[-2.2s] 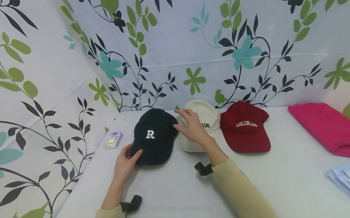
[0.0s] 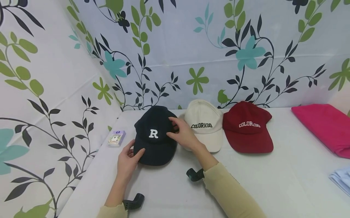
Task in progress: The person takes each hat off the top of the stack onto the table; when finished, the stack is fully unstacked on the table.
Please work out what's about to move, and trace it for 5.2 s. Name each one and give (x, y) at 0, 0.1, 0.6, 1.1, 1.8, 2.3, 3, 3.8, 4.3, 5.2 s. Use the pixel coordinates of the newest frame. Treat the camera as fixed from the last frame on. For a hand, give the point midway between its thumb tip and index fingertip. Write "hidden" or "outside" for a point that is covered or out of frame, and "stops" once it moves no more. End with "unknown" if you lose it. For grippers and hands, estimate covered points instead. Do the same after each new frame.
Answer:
black baseball cap with white R: (156, 136) (156, 135) (157, 134) (159, 132) (166, 127) (175, 122) (192, 117) (215, 113) (235, 111) (263, 110)
left hand: (136, 144) (137, 144) (138, 143) (140, 142) (147, 138) (156, 133) (172, 127) (193, 124) (213, 121) (241, 122)
right hand: (165, 125) (166, 125) (168, 121) (171, 118) (179, 113) (189, 107) (206, 101) (230, 96) (252, 94) (281, 91)

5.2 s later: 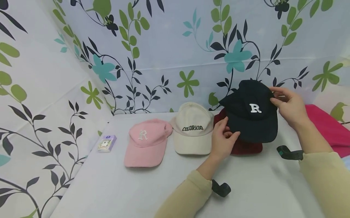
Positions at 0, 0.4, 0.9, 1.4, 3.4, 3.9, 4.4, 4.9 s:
black baseball cap with white R: (251, 111) (266, 113) (279, 112) (284, 115) (283, 128) stops
left hand: (230, 124) (245, 126) (260, 126) (265, 129) (270, 140) (263, 134) (256, 128) (246, 128)
right hand: (267, 93) (283, 93) (294, 91) (298, 97) (295, 108) (289, 103) (282, 103) (278, 112)

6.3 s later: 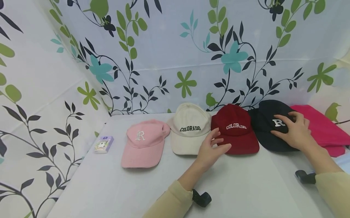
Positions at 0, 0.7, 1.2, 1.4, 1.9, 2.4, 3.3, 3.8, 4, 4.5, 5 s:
left hand: (221, 135) (207, 139) (197, 139) (192, 139) (178, 139) (161, 140) (133, 140) (125, 144) (122, 148) (118, 154) (120, 156)
right hand: (272, 124) (266, 120) (240, 114) (227, 114) (202, 114) (182, 116) (158, 122) (153, 124) stops

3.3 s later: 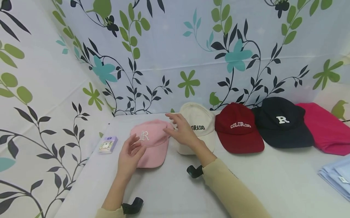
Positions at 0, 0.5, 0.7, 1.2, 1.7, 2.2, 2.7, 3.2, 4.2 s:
pink baseball cap with R: (149, 143) (149, 143) (149, 143) (148, 143) (148, 143) (146, 142) (148, 135) (150, 132) (153, 127)
left hand: (138, 140) (130, 144) (126, 148) (123, 154) (125, 156) (125, 155) (127, 148) (131, 146) (135, 141)
right hand: (162, 121) (157, 124) (157, 125) (157, 126) (157, 127) (156, 122) (157, 115) (159, 113) (162, 109)

